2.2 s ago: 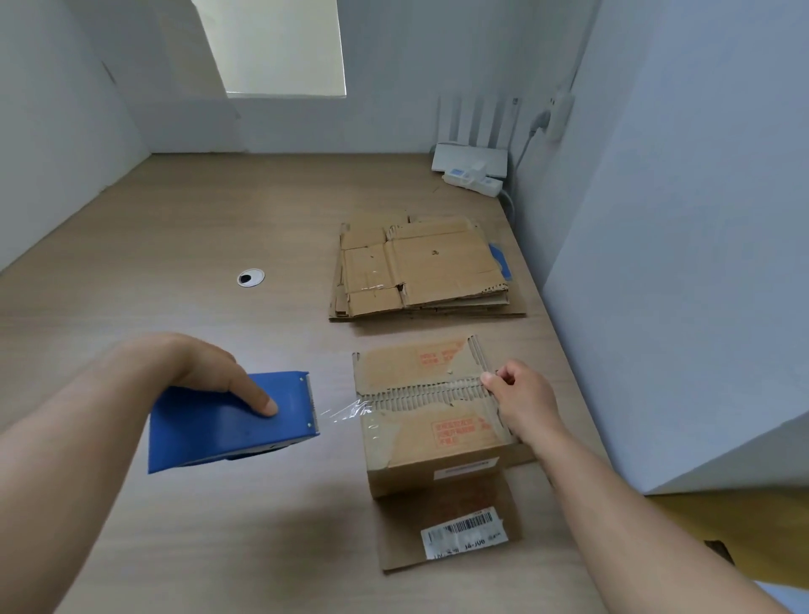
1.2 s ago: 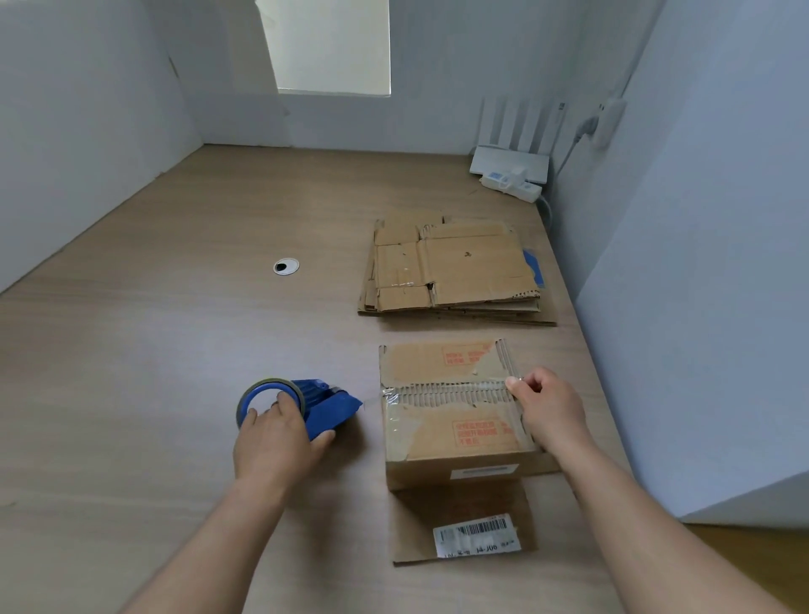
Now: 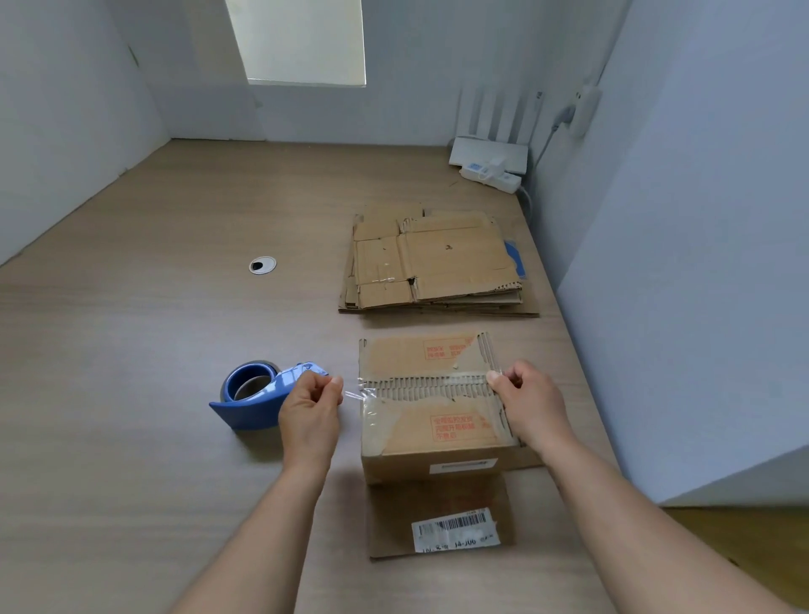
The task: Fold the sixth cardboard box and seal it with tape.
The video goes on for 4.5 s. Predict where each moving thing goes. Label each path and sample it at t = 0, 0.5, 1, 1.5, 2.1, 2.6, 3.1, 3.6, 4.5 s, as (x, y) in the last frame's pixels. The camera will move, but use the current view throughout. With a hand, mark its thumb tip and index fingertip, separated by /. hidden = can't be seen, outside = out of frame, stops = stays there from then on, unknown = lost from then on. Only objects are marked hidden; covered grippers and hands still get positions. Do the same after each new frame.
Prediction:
small cardboard box with red print and barcode label: (434, 413) (432, 413) (428, 412) (425, 413) (434, 422) (437, 388) stops
blue tape dispenser: (263, 396) (263, 396) (263, 396) (263, 396) (263, 396) (263, 396) (263, 396) (282, 386) (362, 401)
left hand: (335, 375)/(341, 393) (343, 380)/(343, 377) (388, 366)/(370, 383) (390, 382)/(385, 416) (364, 386)/(317, 371) (449, 439)/(413, 365) (420, 407)/(373, 338) (302, 401)/(273, 395) (365, 438)/(362, 408)
right hand: (491, 371)/(498, 391) (493, 369)/(501, 390) (458, 364)/(494, 371) (468, 376)/(486, 385) (533, 345)/(533, 375) (444, 392)/(491, 357) (468, 364)/(508, 320) (410, 329)/(406, 331) (421, 372)/(426, 378)

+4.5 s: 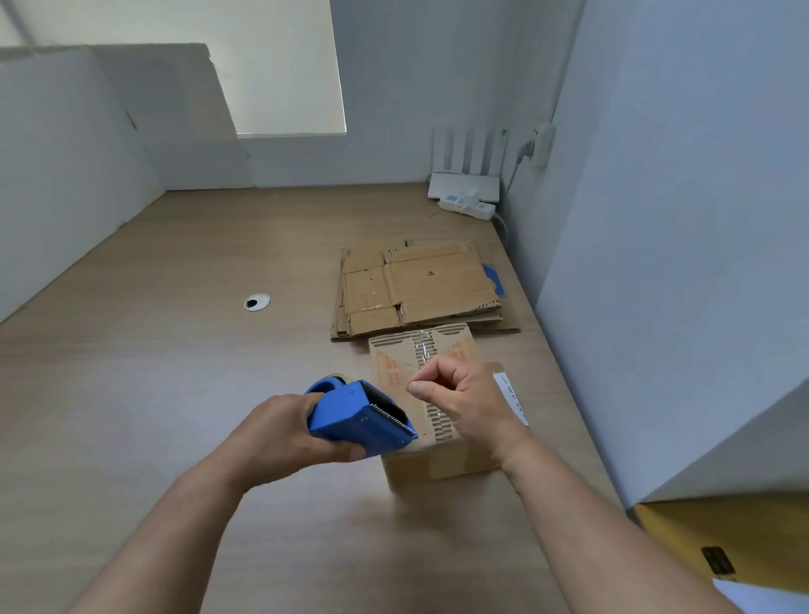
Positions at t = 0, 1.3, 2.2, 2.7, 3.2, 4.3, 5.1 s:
small cardboard box with red print and barcode label: (431, 411) (431, 411) (443, 400) (444, 399) (440, 401) (438, 398) (431, 394)
blue tape dispenser: (354, 415) (304, 465) (318, 481) (291, 490) (279, 438) (296, 461) (296, 461)
left hand: (359, 450)/(355, 423) (341, 459)/(299, 465) (359, 468)/(315, 480) (336, 462)/(287, 476) (300, 441)/(271, 438) (388, 419)/(396, 408) (397, 426)/(384, 400)
right hand: (407, 386)/(411, 389) (515, 426)/(527, 441) (494, 396)/(512, 414) (494, 397)/(509, 409) (486, 400)/(505, 414) (498, 395)/(503, 421) (484, 429)/(508, 442)

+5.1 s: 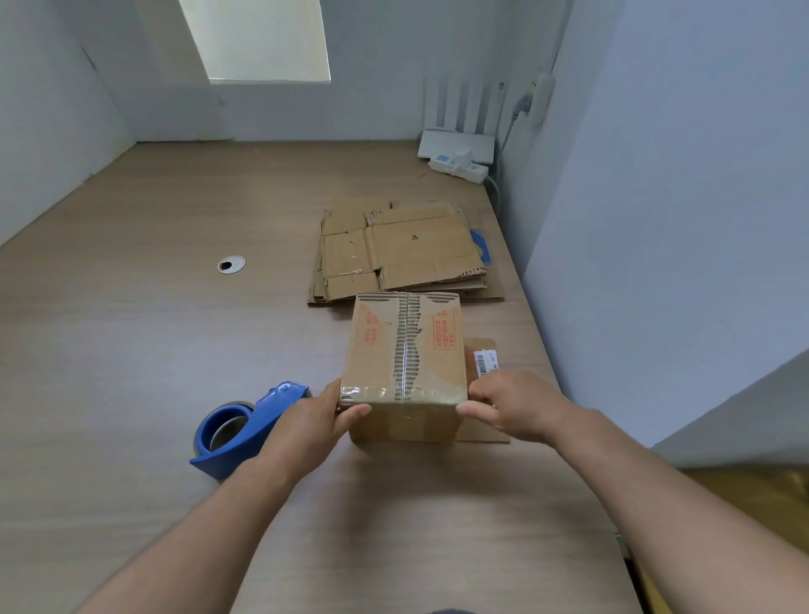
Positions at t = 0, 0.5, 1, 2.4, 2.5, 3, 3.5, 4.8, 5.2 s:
small cardboard box with red print and barcode label: (406, 363) (404, 357) (393, 357) (401, 378) (406, 379) (455, 388) (454, 378) (426, 367) (420, 370)
blue tape dispenser: (247, 430) (247, 430) (247, 430) (247, 430) (247, 430) (247, 430) (247, 430) (243, 428) (250, 355)
left hand: (366, 395)/(355, 368) (397, 407)/(351, 383) (347, 400)/(347, 389) (349, 335)/(324, 309) (361, 335)/(351, 316) (383, 347)/(358, 325) (410, 367)/(386, 376) (272, 428)/(224, 434) (279, 377)/(241, 345)
right hand: (456, 400)/(480, 413) (421, 405)/(466, 386) (460, 407)/(461, 426) (428, 408)/(471, 451) (416, 406)/(458, 449) (532, 368)/(567, 380) (496, 368)/(516, 344) (436, 351)/(461, 307) (407, 348)/(418, 298)

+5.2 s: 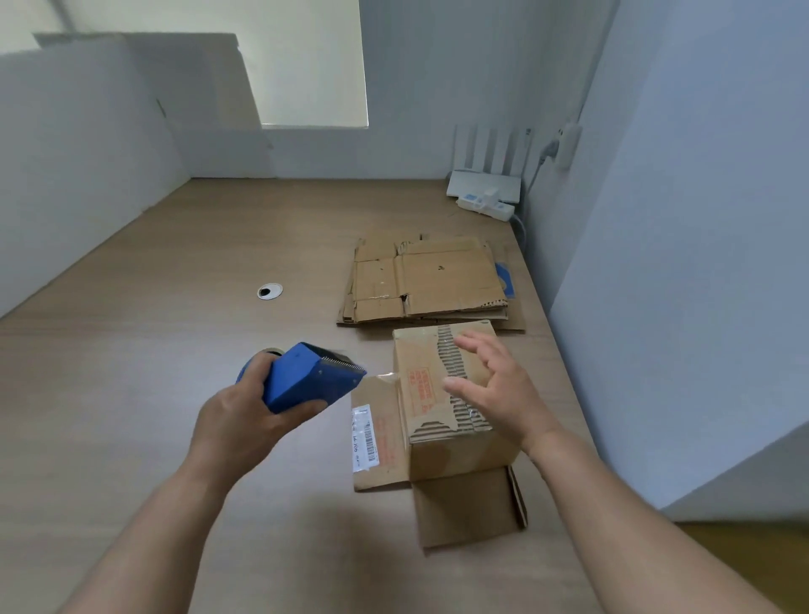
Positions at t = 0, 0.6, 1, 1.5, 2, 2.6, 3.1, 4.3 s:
blue tape dispenser: (301, 377) (379, 380) (386, 435) (335, 442) (360, 442) (356, 443) (341, 454) (312, 435)
left hand: (318, 400)/(286, 367) (382, 394)/(355, 359) (406, 438)/(373, 402) (350, 452)/(330, 424) (391, 443)/(357, 427) (382, 440)/(352, 431) (372, 450)/(341, 448) (326, 440)/(306, 424)
right hand: (439, 378)/(450, 330) (461, 372)/(457, 368) (496, 358)/(496, 373) (552, 397)/(552, 420) (552, 416)/(549, 434) (549, 402)/(550, 424) (497, 398)/(514, 407) (489, 398)/(511, 406)

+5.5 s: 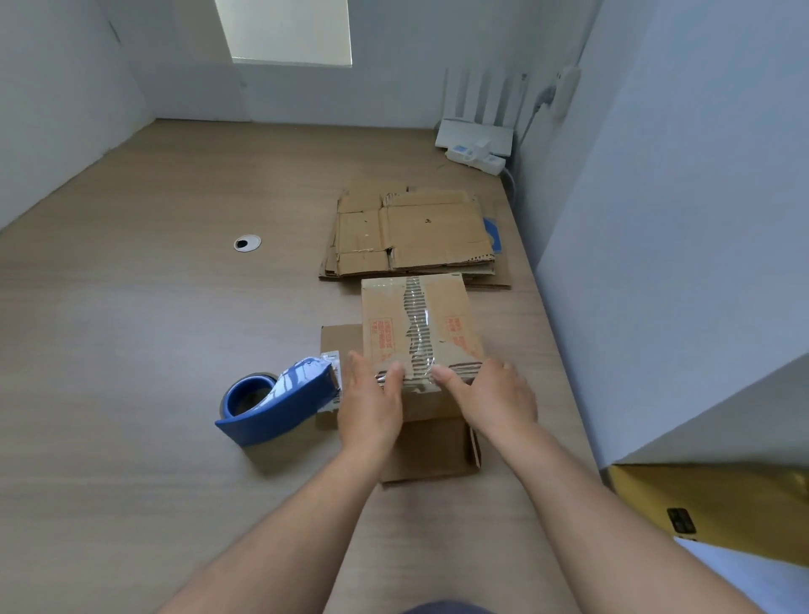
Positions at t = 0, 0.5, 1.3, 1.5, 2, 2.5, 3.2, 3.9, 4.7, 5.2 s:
small cardboard box with red print and barcode label: (420, 348) (422, 344) (418, 341) (417, 337) (419, 337) (409, 323) (409, 325) (452, 290) (431, 329) (431, 322)
left hand: (393, 360)/(362, 348) (410, 379)/(367, 358) (358, 380)/(366, 373) (362, 379)/(365, 374) (357, 379)/(360, 390) (383, 351)/(360, 347) (359, 307)/(368, 315) (387, 296)/(401, 283) (344, 339)/(349, 309) (439, 342)/(418, 303)
right hand: (434, 363)/(482, 366) (444, 380)/(476, 361) (466, 378)/(478, 386) (465, 369)/(474, 377) (472, 374)/(484, 389) (433, 348)/(479, 326) (439, 308)/(446, 320) (534, 290)/(500, 294) (522, 321)/(504, 336) (521, 322)/(504, 341)

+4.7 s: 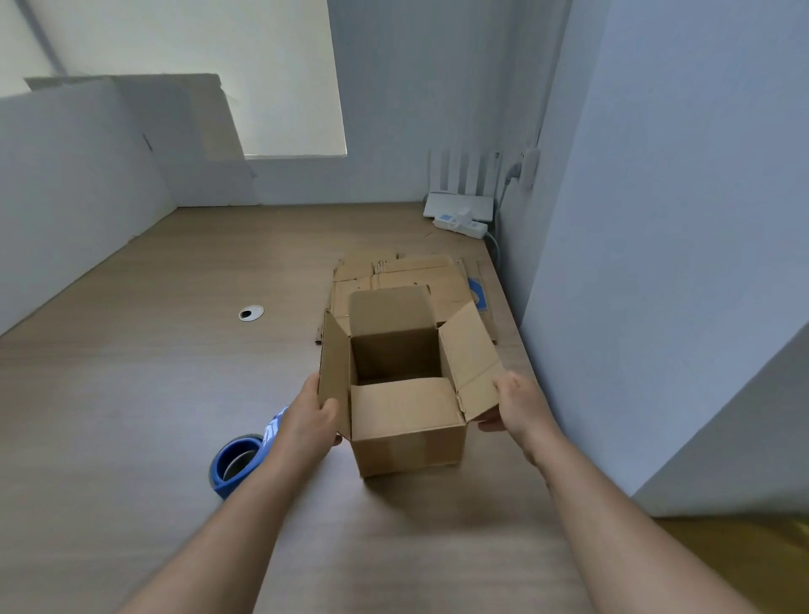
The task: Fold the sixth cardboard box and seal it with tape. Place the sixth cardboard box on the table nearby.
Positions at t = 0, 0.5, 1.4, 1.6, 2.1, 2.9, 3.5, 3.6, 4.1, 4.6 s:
small cardboard box with red print and barcode label: (404, 386) (406, 381) (408, 385) (408, 393) (252, 427) outside hidden hidden hidden hidden
left hand: (329, 399)/(334, 371) (418, 398)/(400, 362) (371, 402)/(362, 400) (343, 407)/(359, 428) (148, 492)/(174, 487) unknown
right hand: (495, 374)/(480, 389) (493, 375)/(481, 394) (469, 365)/(461, 388) (466, 370)/(461, 390) (329, 378)/(333, 378) outside unknown

